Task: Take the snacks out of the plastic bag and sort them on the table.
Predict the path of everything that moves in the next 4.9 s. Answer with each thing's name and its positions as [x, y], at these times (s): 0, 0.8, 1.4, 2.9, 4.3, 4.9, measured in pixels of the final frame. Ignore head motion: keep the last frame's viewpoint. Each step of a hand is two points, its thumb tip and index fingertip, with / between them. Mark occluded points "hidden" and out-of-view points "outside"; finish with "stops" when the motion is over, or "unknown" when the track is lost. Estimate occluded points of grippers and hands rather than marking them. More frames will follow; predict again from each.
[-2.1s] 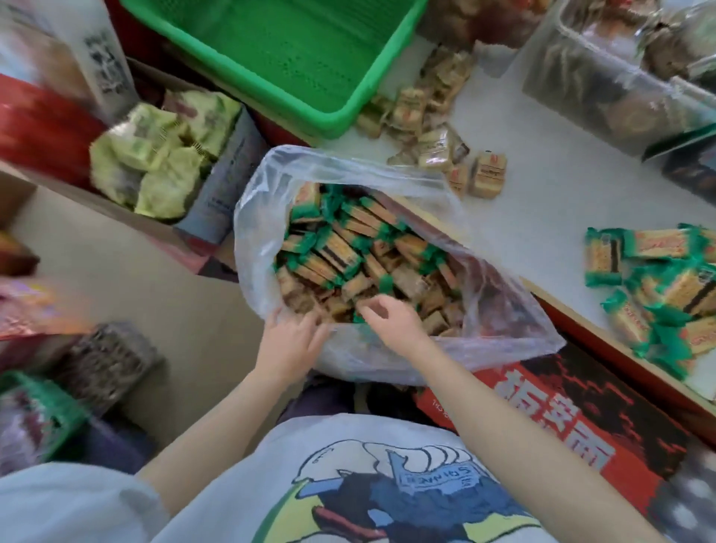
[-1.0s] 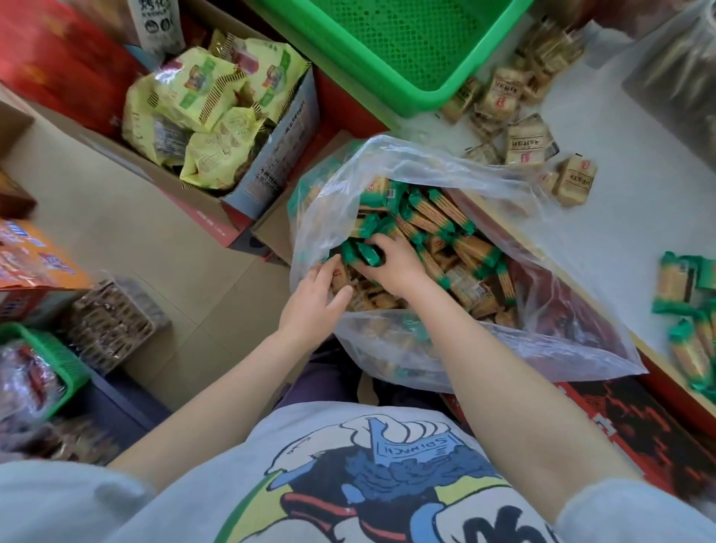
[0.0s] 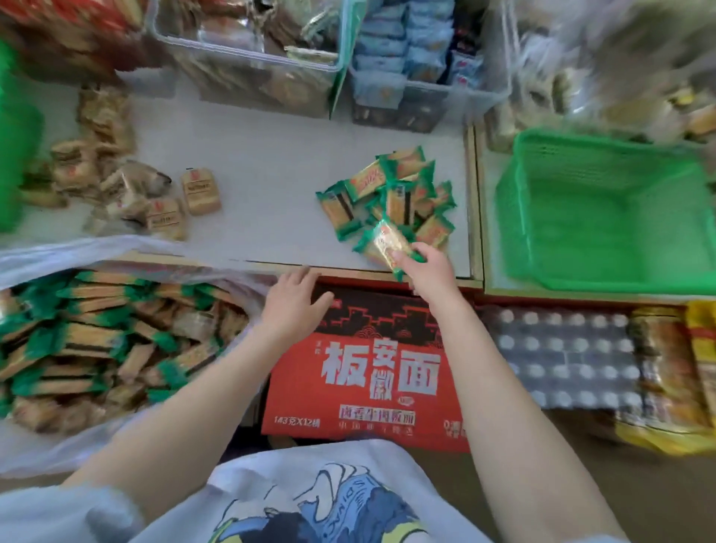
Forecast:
clear plastic bag of snacks: [117, 353] [117, 353] [136, 330] [125, 340] [117, 338] [118, 334]
green-edged cracker packet: hidden hidden [62, 378] [431, 209] hidden hidden
small brown snack packet: hidden hidden hidden hidden [71, 422] [82, 400]
left hand: [329, 290]/[315, 268] [295, 302]/[284, 268] [33, 427]/[14, 403] [340, 286]/[327, 264] [65, 457]/[80, 457] [51, 445]/[69, 450]
right hand: [396, 248]/[402, 245] [327, 268]/[325, 250] [56, 396]/[76, 362] [431, 221]/[424, 225] [90, 419]/[111, 407] [86, 408]/[113, 386]

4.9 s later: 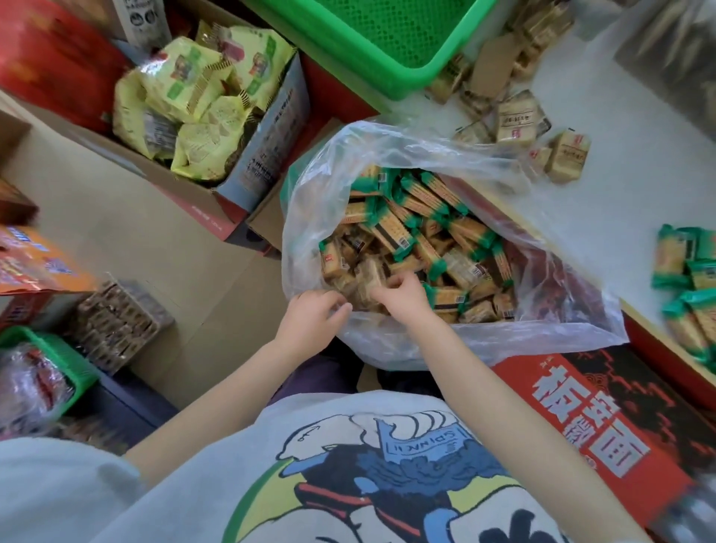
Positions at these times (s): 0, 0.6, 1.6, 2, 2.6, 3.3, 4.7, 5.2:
small brown snack packet: [370, 278] [528, 236] [582, 132] [586, 124] stops
small brown snack packet: hidden hidden hidden hidden [398, 265] [435, 246] [555, 160] [555, 160]
green-edged cracker packet: hidden hidden hidden hidden hidden hidden [406, 261] [569, 247]
left hand: [347, 301]/[344, 309] [577, 219]/[543, 215] [518, 216]/[500, 193] [447, 236]/[444, 217] [350, 278]/[345, 248] [406, 226]/[397, 200] [374, 244]/[365, 219] [497, 231]/[486, 221]
right hand: [372, 286]/[390, 280] [559, 249]/[556, 242] [573, 149]/[568, 148] [503, 235]/[491, 232] [389, 270]/[414, 255] [450, 244]/[467, 233] [411, 251]/[422, 243] [612, 254]/[603, 262]

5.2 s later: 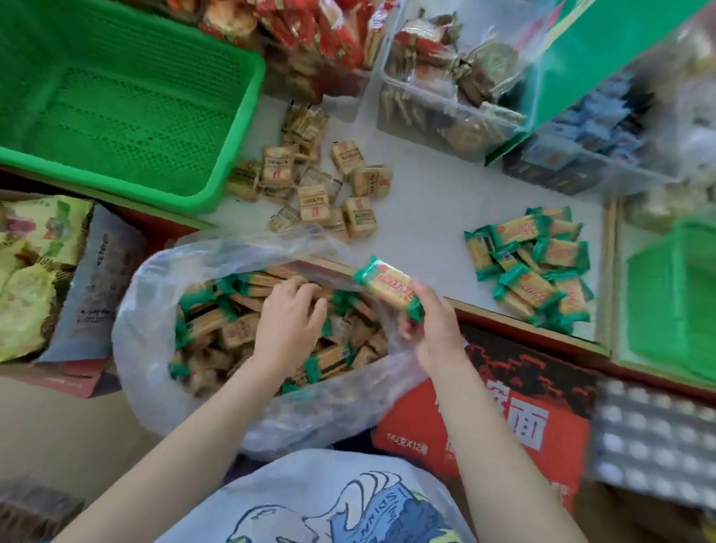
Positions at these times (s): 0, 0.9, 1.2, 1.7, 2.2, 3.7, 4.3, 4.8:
clear plastic bag of snacks: [268, 338] [268, 338] [268, 338] [268, 338] [268, 338] [268, 338] [294, 335] [288, 330]
green-edged cracker packet: [389, 286] [562, 275] stops
green-edged cracker packet: [329, 360] [329, 360] [329, 360] [317, 361] [332, 368] [561, 228] stops
left hand: [324, 297]/[318, 288] [462, 305]/[456, 289] [307, 357]/[294, 354] [244, 401]/[236, 381] [239, 393]/[234, 374] [521, 291]/[502, 283] [293, 396]/[285, 401] [280, 383]/[281, 390]
right hand: [412, 284]/[408, 293] [531, 321]/[528, 318] [377, 328]/[381, 328] [310, 373]/[309, 341] [338, 363]/[327, 355] [582, 288]/[589, 276] [338, 348]/[343, 351] [332, 338]/[349, 313]

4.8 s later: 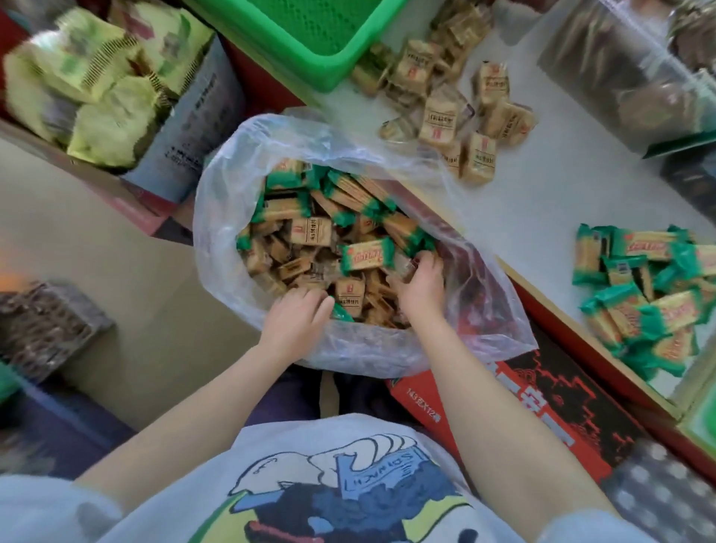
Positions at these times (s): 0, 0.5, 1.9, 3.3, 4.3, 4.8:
clear plastic bag of snacks: [352, 249] [351, 251] [355, 254] [396, 265] [354, 261] [352, 247]
small brown snack packet: [407, 266] [397, 264] [485, 94] stops
green-edged cracker packet: [367, 255] hidden [355, 251] outside [707, 305] [707, 305]
left hand: [327, 296]/[323, 303] [387, 252]/[384, 226] [388, 194]/[389, 168] [585, 308]/[571, 283] [335, 329]/[320, 297] [321, 332]/[300, 283]
right hand: [389, 275]/[416, 258] [410, 271]/[400, 267] [370, 244]/[384, 249] [700, 328]/[690, 323] [385, 373]/[394, 370] [342, 292]/[354, 270]

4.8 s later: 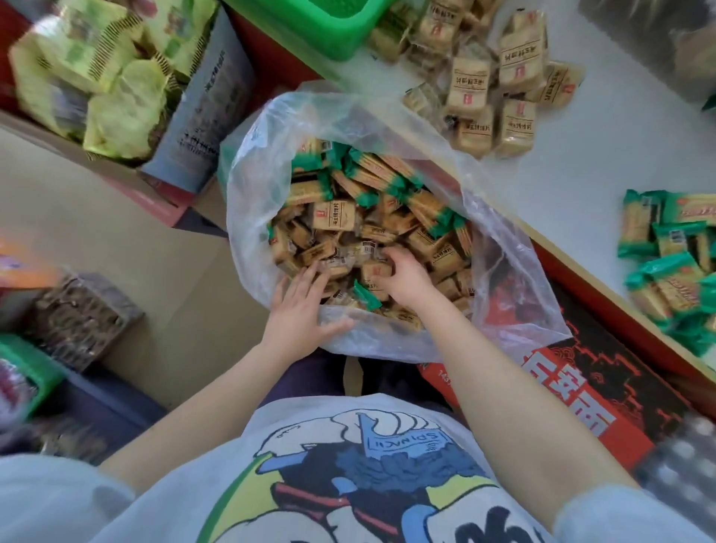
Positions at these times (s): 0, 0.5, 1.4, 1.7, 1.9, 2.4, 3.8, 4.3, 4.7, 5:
small brown snack packet: [377, 278] [407, 223] [514, 116] [518, 72] stops
small brown snack packet: hidden hidden hidden hidden hidden [360, 257] [441, 131] [478, 29] stops
left hand: [351, 319]/[325, 269] [405, 228]/[393, 218] [453, 189]/[437, 145] [449, 189]/[437, 146] [414, 200]/[407, 171] [315, 277]/[308, 247] [445, 83]/[432, 93] [395, 145]/[383, 110] [321, 198]/[323, 193] [286, 233]/[277, 195]
right hand: [369, 276]/[379, 253] [418, 235]/[419, 232] [503, 123]/[502, 135] [499, 124]/[503, 115] [465, 181]/[463, 174] [339, 261]/[353, 254] [464, 125]/[456, 133] [472, 69]/[467, 87] [377, 204]/[376, 211] [337, 220]/[367, 219]

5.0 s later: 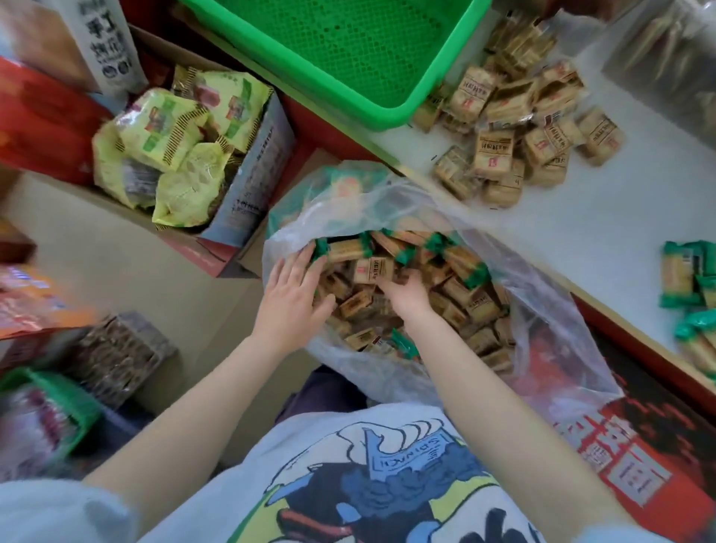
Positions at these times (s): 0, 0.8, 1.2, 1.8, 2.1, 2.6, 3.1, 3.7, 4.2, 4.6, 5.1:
clear plastic bag of snacks: [425, 289] [416, 294] [419, 287] [422, 294] [422, 294] [422, 294] [422, 294] [409, 290] [428, 288] [422, 282] [415, 294]
small brown snack packet: [373, 270] [468, 253] [566, 221] [524, 203] stops
small brown snack packet: hidden hidden hidden hidden [441, 309] [506, 308] [584, 232] [547, 169] stops
green-edged cracker packet: hidden hidden hidden [352, 225] [352, 225] [352, 225] [352, 225] [352, 225] [352, 225] [345, 222] [390, 276]
left hand: [331, 292]/[321, 255] [490, 239]/[477, 221] [488, 253]/[480, 216] [470, 252]/[478, 219] [405, 304]/[403, 297] [494, 303]/[484, 289] [517, 236]/[497, 206] [490, 257]/[477, 216] [327, 251]/[314, 212] [333, 240]/[314, 203] [350, 257]/[339, 222]
right hand: [376, 275]/[403, 271] [481, 272]/[474, 266] [559, 231]/[569, 238] [484, 302]/[474, 301] [434, 316]/[449, 297] [514, 326]/[507, 310] [591, 231]/[585, 239] [534, 199]/[541, 194] [370, 241]/[381, 235] [344, 221]/[372, 222] [411, 283]/[405, 286]

